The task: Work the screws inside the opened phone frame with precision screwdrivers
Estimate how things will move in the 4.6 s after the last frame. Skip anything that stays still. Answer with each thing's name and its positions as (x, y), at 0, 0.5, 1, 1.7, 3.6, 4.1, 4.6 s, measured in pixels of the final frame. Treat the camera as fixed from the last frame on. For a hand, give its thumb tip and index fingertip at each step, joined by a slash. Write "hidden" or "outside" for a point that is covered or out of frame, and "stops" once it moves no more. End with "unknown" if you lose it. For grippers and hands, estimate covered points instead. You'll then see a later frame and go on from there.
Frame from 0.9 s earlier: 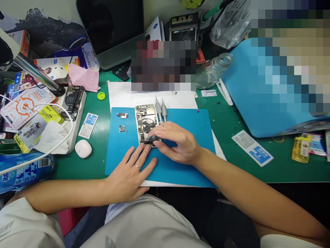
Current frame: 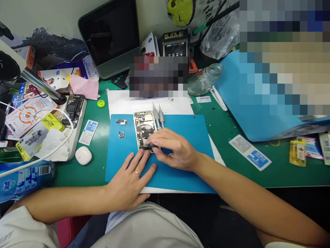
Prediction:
gray precision screwdriver: (153, 145) (154, 144) (156, 144) (152, 142) (161, 129) stops
right hand: (154, 149)/(150, 143) (153, 148)/(150, 143) (157, 147)/(157, 140) (153, 146)/(154, 137) (159, 136)/(167, 119) (158, 135)/(165, 117) (160, 134)/(171, 117)

